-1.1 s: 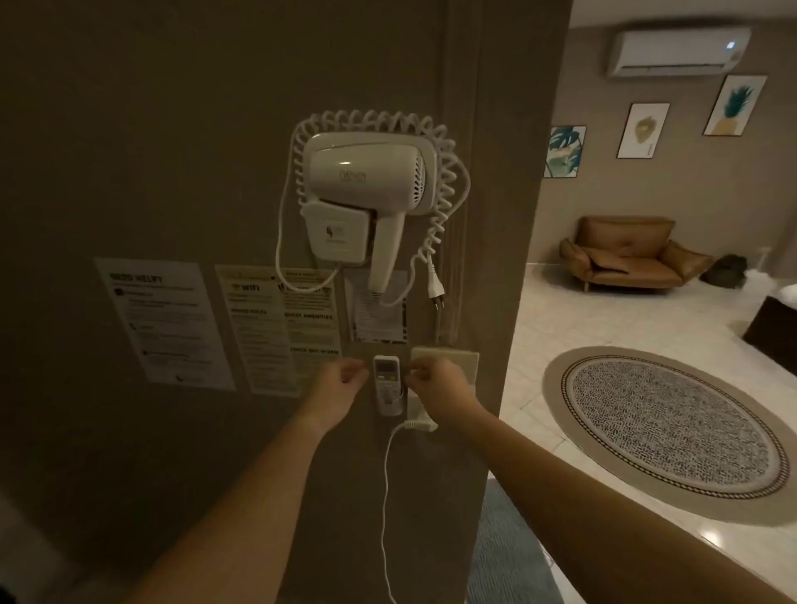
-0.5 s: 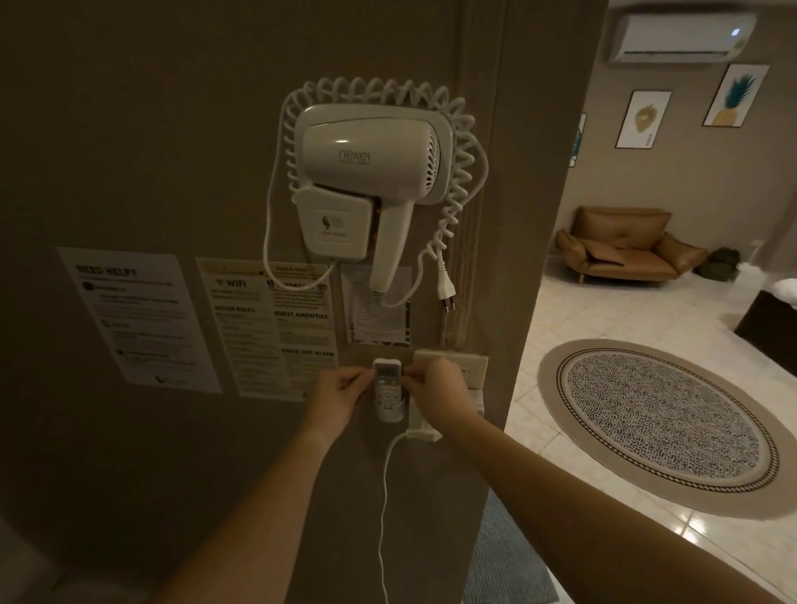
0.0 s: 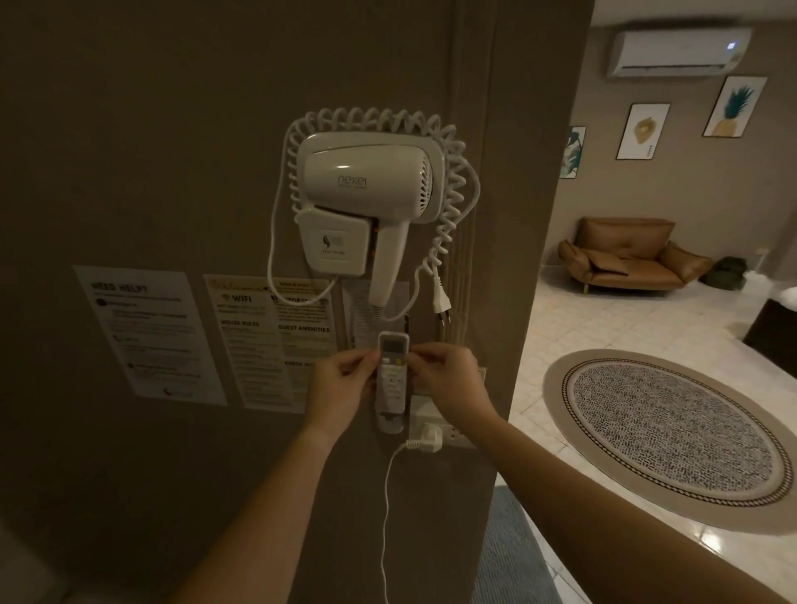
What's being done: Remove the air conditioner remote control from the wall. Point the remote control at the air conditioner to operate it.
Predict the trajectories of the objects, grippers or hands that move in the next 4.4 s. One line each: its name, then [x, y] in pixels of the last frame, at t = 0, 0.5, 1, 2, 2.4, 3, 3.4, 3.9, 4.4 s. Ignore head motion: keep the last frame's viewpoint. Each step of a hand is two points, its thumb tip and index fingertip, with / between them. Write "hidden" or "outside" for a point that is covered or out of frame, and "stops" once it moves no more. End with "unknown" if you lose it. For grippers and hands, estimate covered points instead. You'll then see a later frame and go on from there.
white air conditioner remote control: [392, 372] [576, 412] outside outside outside outside outside outside outside
left hand: [376, 357]/[383, 353] [552, 394]/[552, 383] outside outside outside outside outside outside outside
right hand: [411, 357]/[405, 356] [600, 393]/[585, 382] outside outside outside outside outside outside outside

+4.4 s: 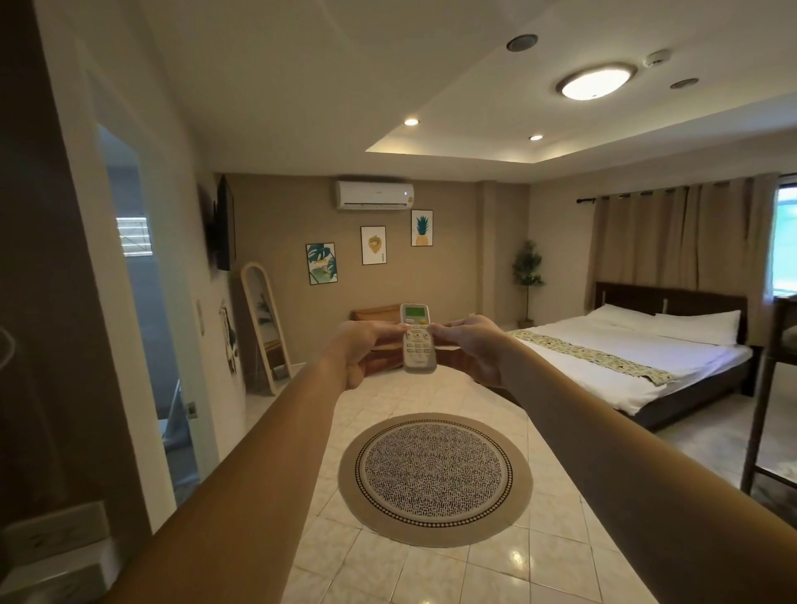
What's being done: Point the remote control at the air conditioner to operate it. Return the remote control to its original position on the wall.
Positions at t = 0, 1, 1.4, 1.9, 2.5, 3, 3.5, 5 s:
white air conditioner remote control: [417, 338] [418, 330] [420, 329] [415, 345] [324, 388] [159, 428] outside outside
left hand: [406, 331]/[408, 333] [403, 324]/[410, 311] [405, 325]/[413, 311] [402, 340]/[408, 329] [308, 378]/[314, 366] [146, 418]/[153, 404] outside outside
right hand: [429, 332]/[425, 340] [434, 319]/[424, 317] [437, 320]/[427, 318] [432, 335]/[422, 332] [343, 377]/[337, 373] [182, 413]/[184, 406] [24, 479]/[28, 467] outside

